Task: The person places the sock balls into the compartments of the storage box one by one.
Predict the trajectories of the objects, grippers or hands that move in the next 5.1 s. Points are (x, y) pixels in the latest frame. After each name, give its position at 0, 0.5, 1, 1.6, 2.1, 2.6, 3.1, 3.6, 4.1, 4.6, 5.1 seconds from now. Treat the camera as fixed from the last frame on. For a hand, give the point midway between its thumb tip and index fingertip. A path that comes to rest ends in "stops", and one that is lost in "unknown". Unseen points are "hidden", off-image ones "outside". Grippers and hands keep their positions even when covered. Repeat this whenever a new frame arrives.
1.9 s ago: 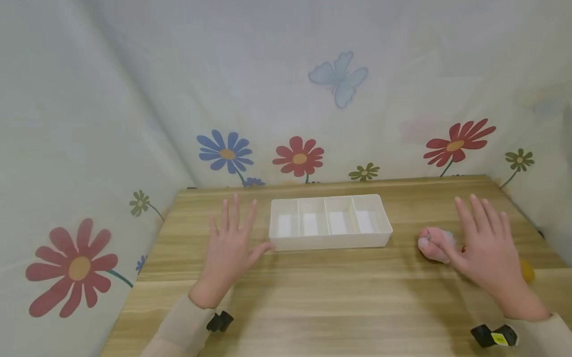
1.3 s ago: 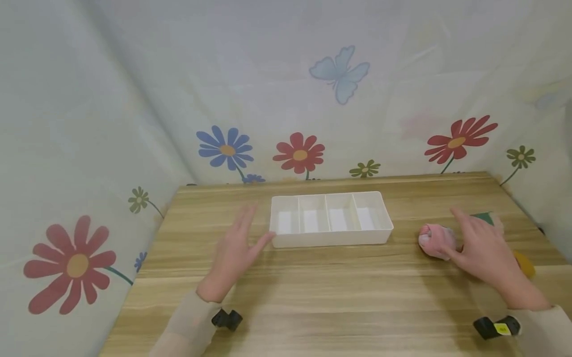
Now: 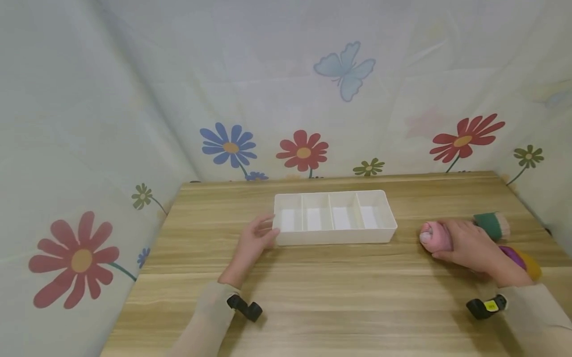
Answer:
light pink and grey sock ball: (436, 237) (428, 233) (427, 225) (419, 215) (406, 207) (385, 204) (378, 206) (375, 207) (373, 209) (372, 214) (373, 214)
right hand: (426, 237) (415, 232) (417, 225) (409, 214) (395, 207) (376, 206) (368, 206) (366, 206) (362, 210) (357, 213) (369, 208)

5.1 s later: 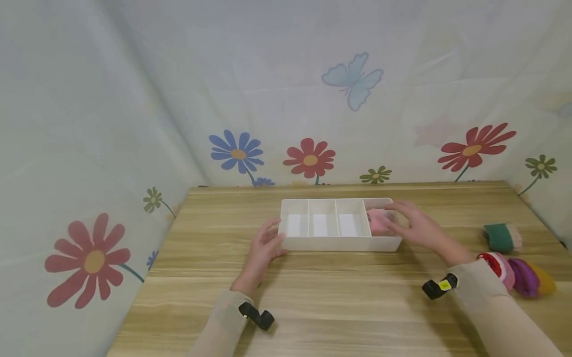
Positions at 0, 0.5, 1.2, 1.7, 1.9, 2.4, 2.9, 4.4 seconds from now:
right hand: (376, 216) (389, 220) (410, 223) (428, 231) (435, 234) (454, 242) (469, 253) (468, 265)

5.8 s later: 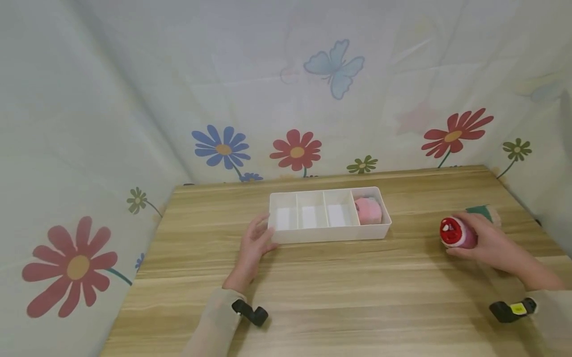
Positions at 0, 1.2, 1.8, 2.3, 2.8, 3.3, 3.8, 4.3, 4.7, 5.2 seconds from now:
red, white and pink sock ball: (458, 233) (423, 216) (405, 211) (388, 210) (380, 207) (370, 206) (360, 205) (351, 205) (344, 205) (341, 206)
right hand: (440, 232) (407, 215) (389, 211) (374, 210) (367, 207) (357, 205) (348, 205) unknown

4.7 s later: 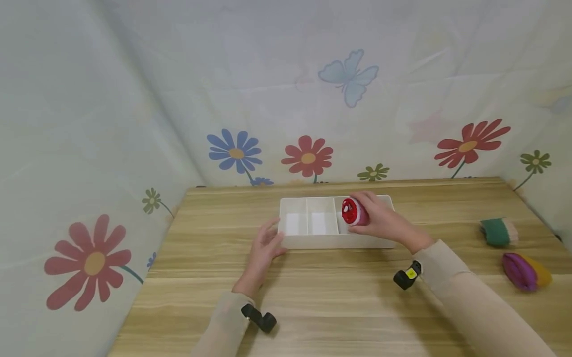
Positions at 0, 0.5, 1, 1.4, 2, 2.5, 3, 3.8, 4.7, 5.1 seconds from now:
right hand: (341, 212) (339, 212) (335, 214) (334, 217) (339, 211) (349, 210) (362, 207) (381, 210) (401, 218) (413, 220)

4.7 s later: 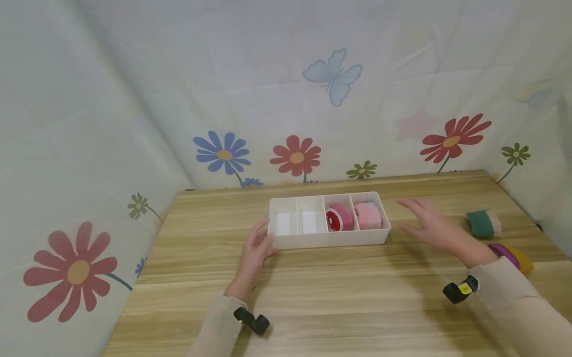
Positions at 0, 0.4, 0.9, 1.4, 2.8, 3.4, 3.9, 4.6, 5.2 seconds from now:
purple and mustard sock ball: (511, 258) (511, 258) (511, 258) (511, 258) (511, 258) (508, 258) (508, 259) (504, 259) (496, 246)
right hand: (389, 214) (400, 215) (412, 219) (432, 223) (482, 246) (489, 256) (486, 260) (480, 259) (471, 246)

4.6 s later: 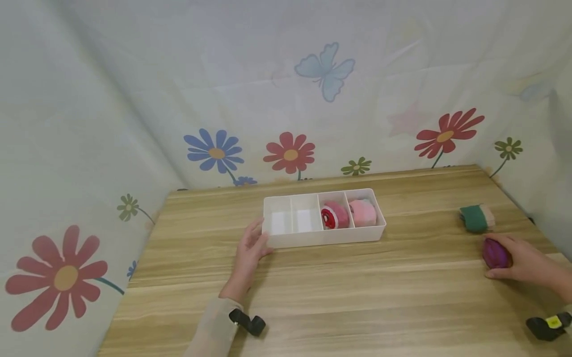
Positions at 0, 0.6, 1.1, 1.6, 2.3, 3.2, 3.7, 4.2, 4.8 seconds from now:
purple and mustard sock ball: (499, 254) (491, 242) (479, 234) (467, 229) (444, 221) (421, 214) (405, 209) (387, 204) (367, 205)
right hand: (475, 254) (466, 241) (454, 233) (443, 229) (423, 220) (401, 213) (386, 208) (369, 205) (349, 205)

